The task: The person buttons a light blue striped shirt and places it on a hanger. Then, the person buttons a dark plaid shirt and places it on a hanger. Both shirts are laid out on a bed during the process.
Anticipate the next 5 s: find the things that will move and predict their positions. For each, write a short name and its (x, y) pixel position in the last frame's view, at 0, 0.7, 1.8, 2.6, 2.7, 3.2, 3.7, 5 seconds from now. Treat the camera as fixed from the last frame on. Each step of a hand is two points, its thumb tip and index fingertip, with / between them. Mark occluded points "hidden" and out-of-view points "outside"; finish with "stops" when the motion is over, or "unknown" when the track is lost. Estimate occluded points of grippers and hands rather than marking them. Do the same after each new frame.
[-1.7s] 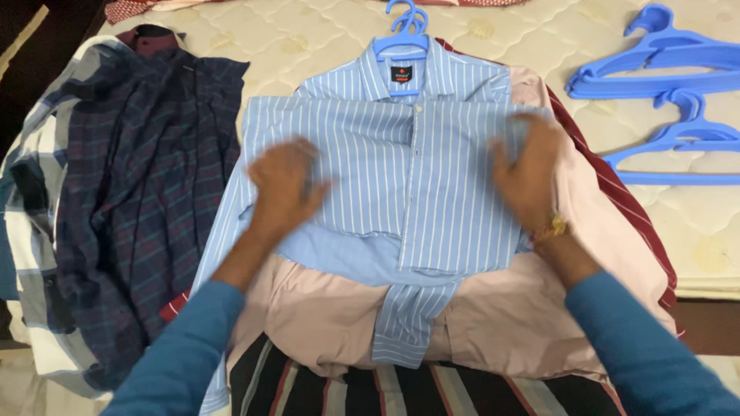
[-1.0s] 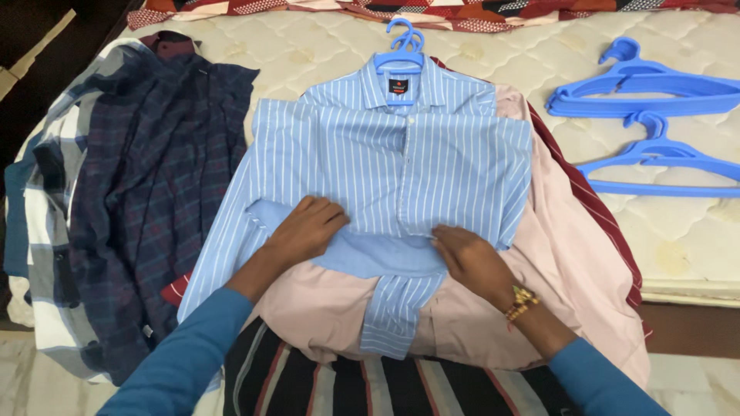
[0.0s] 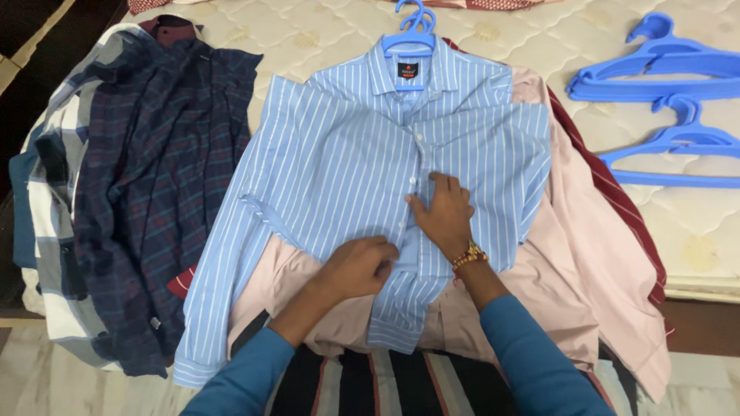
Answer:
left hand: (388, 266)/(394, 259) (411, 188)/(404, 187) (414, 194)/(415, 194) (417, 194)/(417, 200) (416, 193)/(417, 200) (411, 195)/(412, 202) (398, 204)/(398, 198) (414, 223)/(414, 223)
right hand: (411, 200)/(432, 176) (421, 188)/(427, 182) (420, 199)/(417, 193) (418, 205)/(419, 206) (417, 202)/(418, 203) (422, 200)/(418, 201) (423, 201)/(422, 198) (432, 221)/(430, 224)

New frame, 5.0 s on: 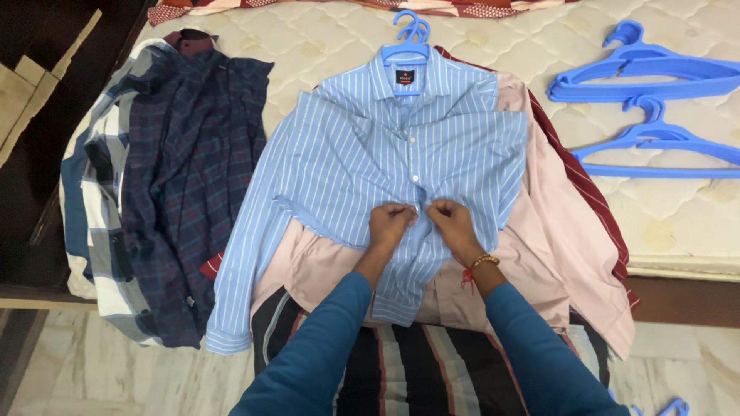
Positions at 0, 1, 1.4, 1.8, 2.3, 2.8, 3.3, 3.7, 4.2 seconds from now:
light blue striped shirt: (393, 168) (392, 168) (393, 168) (392, 168) (395, 167) (396, 168) (397, 170) (396, 171) (407, 193)
left hand: (412, 211)/(412, 212) (411, 215)/(415, 215) (408, 216)/(413, 218) (412, 216)/(414, 220) (413, 214)/(413, 224) (415, 209)/(414, 218) (335, 190)/(323, 174) (290, 178)/(277, 175) (266, 274)/(280, 265)
right hand: (428, 210)/(426, 212) (423, 213)/(419, 212) (418, 218)/(420, 216) (416, 220)/(421, 218) (419, 220)/(418, 220) (426, 212)/(422, 213) (475, 193)/(478, 193) (482, 209)/(500, 215) (578, 271)/(574, 242)

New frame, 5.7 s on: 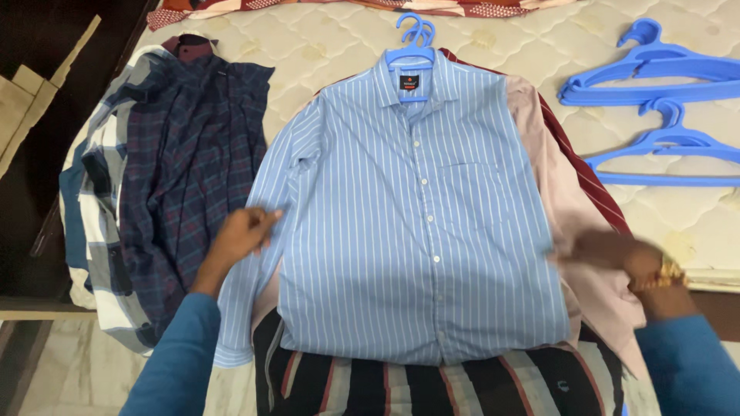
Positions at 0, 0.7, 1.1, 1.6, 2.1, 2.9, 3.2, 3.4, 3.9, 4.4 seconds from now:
light blue striped shirt: (410, 214) (410, 207) (411, 214) (412, 215) (415, 209) (420, 200) (415, 199) (414, 193) (403, 207) (400, 218)
blue plastic hanger: (409, 52) (409, 52) (410, 54) (420, 66) outside outside outside outside (347, 26) (360, 66)
left hand: (279, 216)/(267, 236) (330, 122)/(320, 74) (334, 120)/(327, 88) (316, 129)/(305, 99) (295, 103)/(269, 78) (297, 108)/(273, 90) (294, 108)/(271, 89) (283, 113)/(260, 99) (272, 125)/(249, 113) (285, 147)/(268, 128)
right hand: (538, 259)/(569, 265) (456, 148)/(463, 108) (457, 160)/(460, 124) (478, 136)/(487, 113) (566, 154)/(561, 123) (547, 172)/(533, 133) (517, 189)/(511, 168) (556, 154)/(543, 158) (646, 203)/(651, 200) (682, 246)/(683, 232)

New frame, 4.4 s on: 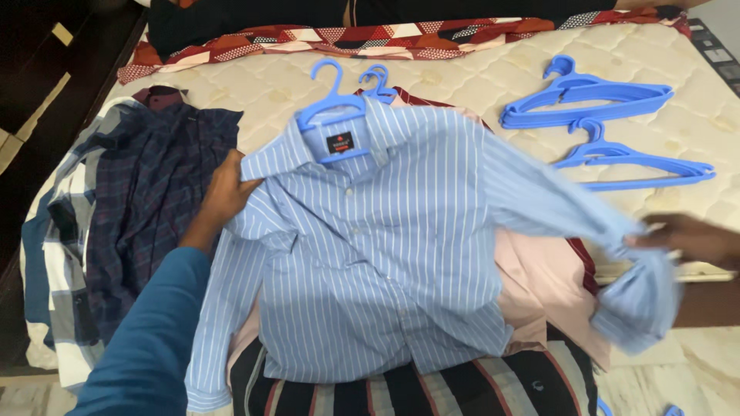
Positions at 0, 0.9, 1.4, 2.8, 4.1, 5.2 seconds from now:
light blue striped shirt: (376, 237) (367, 249) (373, 242) (384, 212) stops
blue plastic hanger: (332, 102) (362, 122) (379, 120) (368, 75) (376, 81) (376, 81)
left hand: (264, 175)/(248, 158) (284, 185)/(269, 165) (284, 191)/(283, 183) (314, 135)/(307, 107) (362, 141)/(372, 124) (319, 194)/(298, 168)
right hand: (629, 247)/(630, 236) (450, 187)/(453, 142) (465, 178)/(473, 155) (433, 124)/(444, 94) (386, 126)/(380, 111) (433, 198)/(453, 169)

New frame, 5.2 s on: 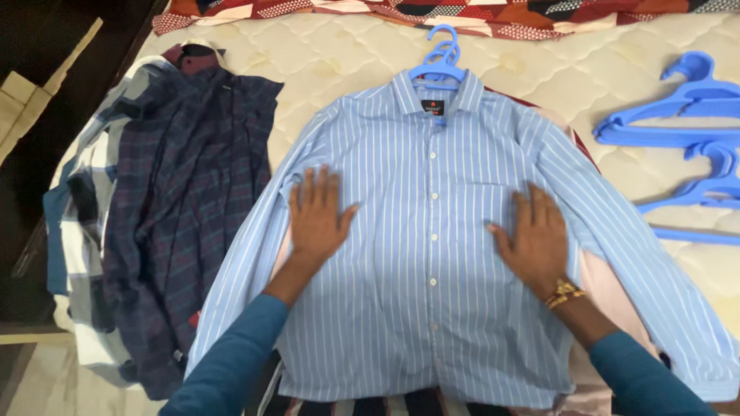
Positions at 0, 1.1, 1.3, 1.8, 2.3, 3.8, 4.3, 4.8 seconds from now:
light blue striped shirt: (428, 237) (425, 256) (426, 258) (430, 254) (436, 262) stops
dark navy plaid shirt: (185, 208) (185, 208) (185, 208) (185, 208) (185, 208) (185, 208) (185, 208) (214, 201)
left hand: (355, 206)/(333, 175) (308, 251)/(279, 240) (294, 253)/(277, 254) (297, 272)/(285, 266) (291, 324)/(276, 312) (260, 274)/(256, 234) (198, 262)/(174, 230) (137, 257)/(129, 263)
right hand: (489, 224)/(518, 191) (556, 287)/(574, 295) (562, 283)/(578, 285) (569, 323)/(573, 310) (615, 362)/(612, 341) (368, 253)/(353, 208) (254, 256)/(232, 207) (205, 273)/(137, 243)

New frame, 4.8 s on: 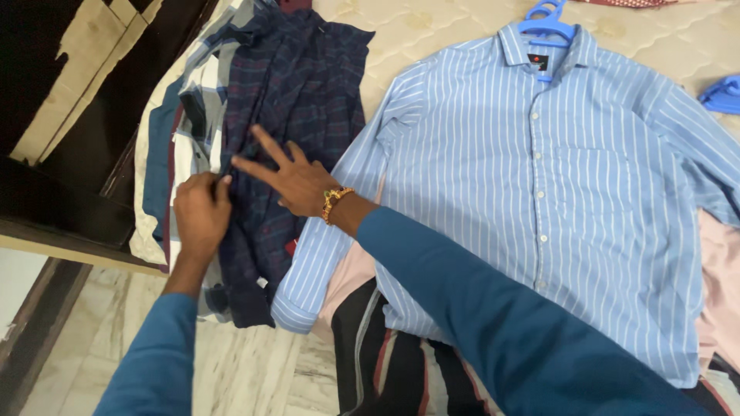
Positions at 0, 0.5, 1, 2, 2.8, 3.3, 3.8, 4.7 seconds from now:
dark navy plaid shirt: (283, 144) (291, 163) (293, 193) (233, 214) (177, 227) (233, 255) (221, 282) (208, 263)
left hand: (226, 179)/(217, 185) (250, 228)/(240, 235) (266, 218)/(256, 221) (202, 144)/(218, 143) (154, 114)/(182, 120) (234, 198)/(241, 198) (196, 201)/(200, 190) (132, 137)/(173, 143)
right hand: (286, 203)/(234, 161) (275, 155)/(284, 136) (313, 169)/(317, 147) (311, 175)/(323, 92) (218, 186)/(207, 174) (254, 211)/(242, 179) (298, 270)/(296, 225) (287, 153)/(284, 152)

